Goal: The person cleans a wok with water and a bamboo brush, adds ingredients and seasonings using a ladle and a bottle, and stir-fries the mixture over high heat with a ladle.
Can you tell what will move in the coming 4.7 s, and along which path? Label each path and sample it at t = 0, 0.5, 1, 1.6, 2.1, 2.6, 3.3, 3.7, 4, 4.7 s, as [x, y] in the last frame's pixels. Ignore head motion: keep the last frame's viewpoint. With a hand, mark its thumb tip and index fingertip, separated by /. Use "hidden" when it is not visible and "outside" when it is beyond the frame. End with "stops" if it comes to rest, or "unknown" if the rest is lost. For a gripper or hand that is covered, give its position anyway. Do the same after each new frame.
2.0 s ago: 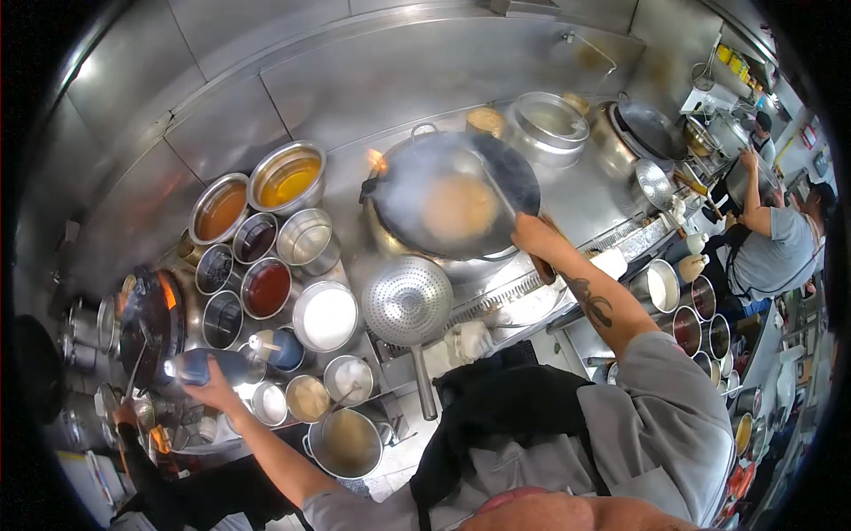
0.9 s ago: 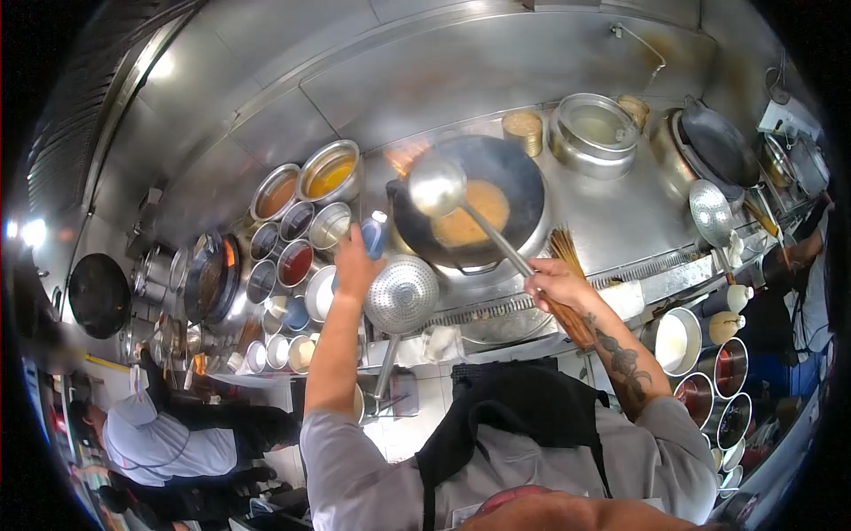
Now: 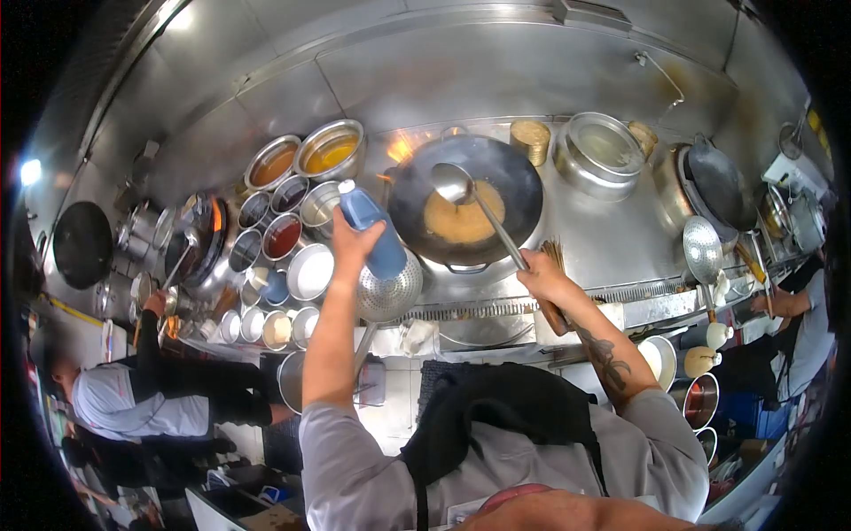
long metal ladle with wooden handle: [500, 231] [498, 231] [470, 232] [474, 248] [516, 232] [509, 229] [515, 242] [496, 227] [499, 219] [428, 326]
blue sauce bottle with white cap: [372, 232] [215, 271] [234, 280] [242, 283] stops
left hand: [381, 221]/[349, 204] [222, 260]/[194, 258] [236, 268]/[214, 275] [257, 284]/[233, 289] [367, 355]/[368, 347] [551, 377]/[551, 351] [566, 377]/[565, 359] [495, 364]/[488, 364] [457, 361]/[451, 363] [412, 479]/[404, 478]
right hand: [517, 275]/[515, 261] [518, 265]/[514, 263] [490, 271]/[489, 268] [496, 284]/[497, 288] [533, 265]/[533, 261] [517, 261]/[518, 256] [537, 274]/[535, 270] [518, 260]/[519, 249] [529, 259]/[527, 239] [442, 320]/[417, 307]

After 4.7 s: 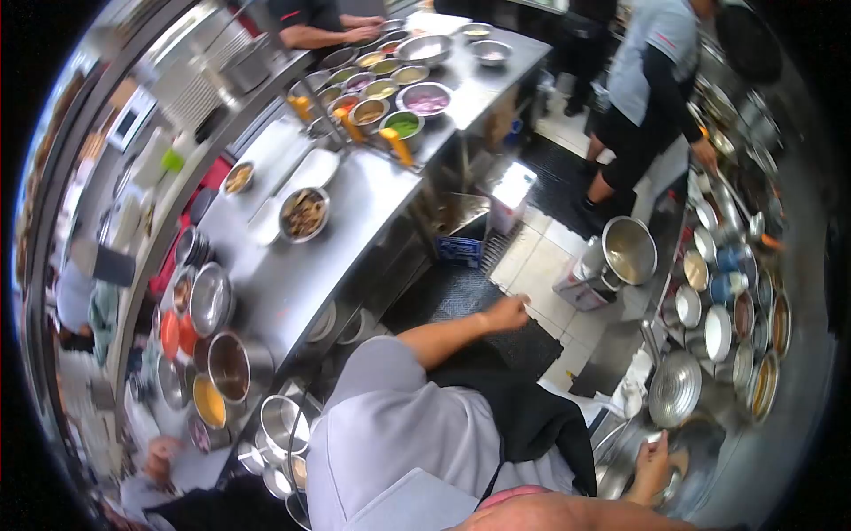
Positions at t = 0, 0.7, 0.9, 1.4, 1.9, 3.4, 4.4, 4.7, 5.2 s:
long metal ladle with wooden handle: [654, 437] [634, 314] [645, 348] [640, 504] [637, 526] [660, 525] [666, 525] [685, 497] [702, 443]
steel ingredient bowl: [304, 214] [302, 213] [306, 213] [507, 201] [723, 424] [491, 214] hidden hidden hidden
left hand: [525, 313]/[528, 304] [297, 238]/[299, 241] [304, 237]/[304, 240] [470, 218]/[469, 214] [717, 399]/[713, 398] [482, 235]/[481, 232] [675, 329]/[680, 318] [719, 342]/[730, 333] [701, 346]/[712, 335]
right hand: [646, 446]/[667, 433] [608, 339]/[625, 315] [623, 376]/[642, 359] [608, 506]/[611, 515] outside [640, 520]/[644, 518] [630, 527]/[634, 524] [653, 511]/[658, 503] [674, 467]/[673, 459]

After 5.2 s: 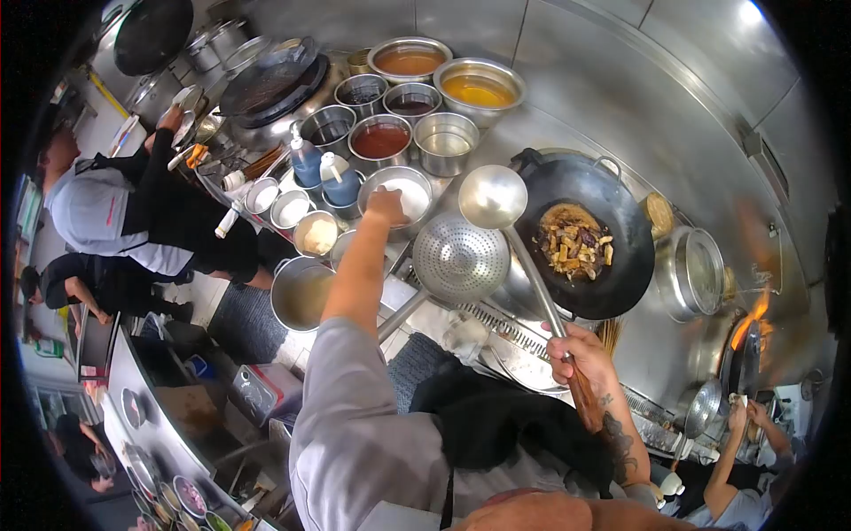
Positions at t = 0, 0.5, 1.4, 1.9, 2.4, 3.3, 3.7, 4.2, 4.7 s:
long metal ladle with wooden handle: [535, 279] [510, 288] [509, 286] [521, 299] [571, 318] [630, 315] [609, 308] [620, 357] [630, 350]
black wok with loop handles: [580, 234] [580, 234] [580, 234] [580, 234] [580, 234] [580, 234] [584, 236] [590, 251] [592, 267]
white cloth: [448, 328] [448, 328] [448, 328] [448, 328] [448, 328] [512, 317] [546, 304] [553, 321] [542, 355]
left hand: [408, 220]/[397, 197] [406, 221]/[396, 195] [453, 209]/[450, 208] [410, 212]/[398, 207] [475, 200]/[470, 190] [518, 292]/[527, 305] [557, 287]/[556, 290] [571, 315]/[573, 318] [558, 359]/[557, 356]
right hand: [557, 344]/[545, 330] [526, 341]/[516, 328] [517, 337]/[510, 326] [525, 343]/[519, 340] [580, 351]/[565, 343] [617, 357]/[614, 355] [603, 363]/[609, 348] [632, 413]/[637, 384] [629, 393]/[641, 368]

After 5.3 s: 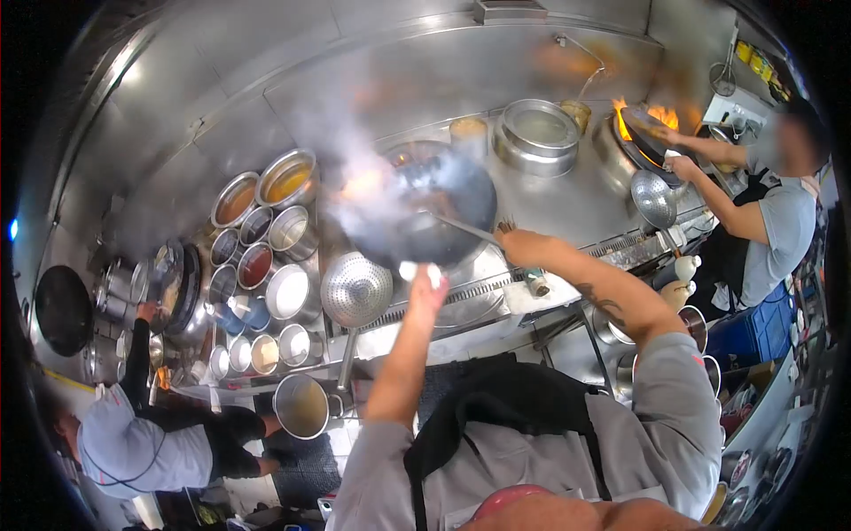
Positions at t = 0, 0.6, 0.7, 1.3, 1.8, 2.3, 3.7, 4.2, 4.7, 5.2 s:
long metal ladle with wooden handle: [479, 234] [482, 249] [483, 247] [467, 248] [463, 228] [465, 245] [462, 221] [489, 219] [483, 242] [483, 230]
black wok with loop handles: [419, 206] [420, 204] [421, 208] [421, 207] [430, 231] [420, 209] [420, 204] [436, 229] [424, 210] [426, 211]
white cloth: [422, 272] [421, 267] [425, 270] [419, 267] [436, 315] [417, 273] [426, 260] [450, 313] [426, 275] [415, 279]
left hand: [427, 264]/[430, 264] [428, 256]/[428, 254] [427, 255]/[427, 254] [422, 256]/[426, 254] [440, 301]/[445, 302] [424, 260]/[427, 260] [431, 250]/[432, 249] [451, 290]/[455, 291] [426, 257]/[431, 258] [417, 269]/[421, 270]
right hand: [511, 254]/[500, 242] [533, 268]/[516, 254] [526, 262]/[521, 257] [511, 268]/[511, 263] [494, 249]/[487, 235] [514, 264]/[500, 252] [513, 236]/[494, 222] [530, 235]/[520, 222] [525, 253]/[520, 252] [526, 257]/[516, 233]

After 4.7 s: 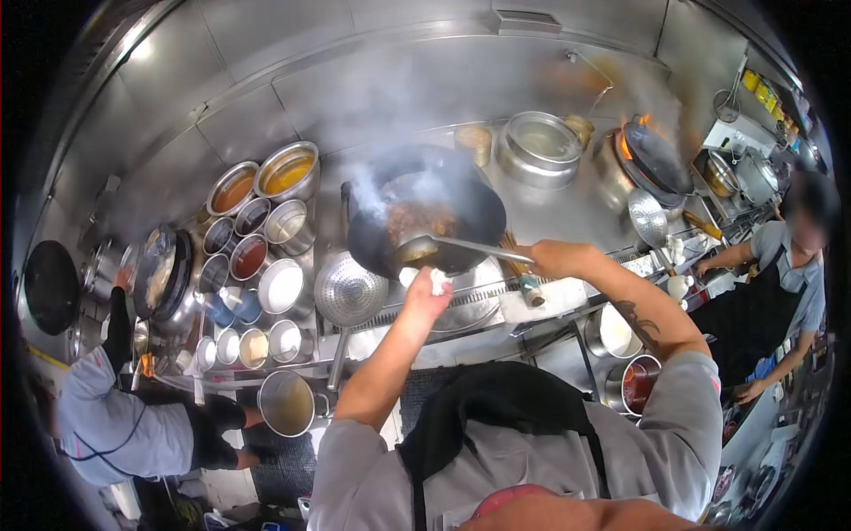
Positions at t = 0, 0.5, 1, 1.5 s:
long metal ladle with wooden handle: [487, 250] [486, 237] [493, 212] [491, 259]
white cloth: [425, 279] [414, 282] [423, 295] [404, 298]
left hand: [427, 261]/[432, 261] [417, 272]/[421, 273] [438, 295]/[433, 290] [412, 290]/[413, 293]
right hand: [528, 263]/[523, 261] [528, 266]/[519, 242] [507, 254]/[508, 241] [518, 278]/[513, 283]

